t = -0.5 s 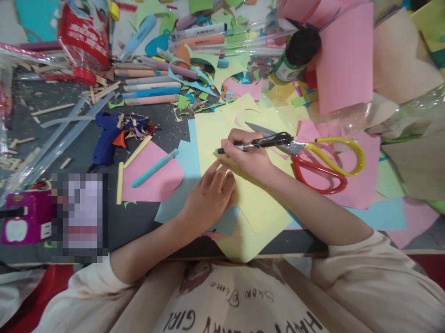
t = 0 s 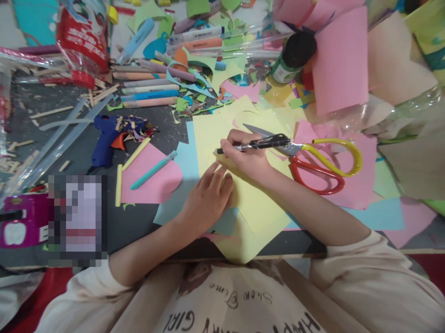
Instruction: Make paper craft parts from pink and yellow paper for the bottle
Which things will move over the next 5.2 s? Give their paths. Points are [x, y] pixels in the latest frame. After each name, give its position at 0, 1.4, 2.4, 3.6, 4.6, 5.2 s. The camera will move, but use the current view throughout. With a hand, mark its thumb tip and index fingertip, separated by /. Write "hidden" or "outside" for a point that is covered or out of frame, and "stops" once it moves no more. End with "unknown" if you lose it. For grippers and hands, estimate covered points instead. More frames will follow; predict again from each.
black pen: [252, 144] [263, 134] [258, 136] [261, 132] [264, 142] [266, 156]
right hand: [220, 143]/[236, 154] [225, 131]/[238, 147] [224, 140]/[238, 151] [228, 140]/[245, 150] [230, 144]/[245, 155] [232, 154]/[234, 158]

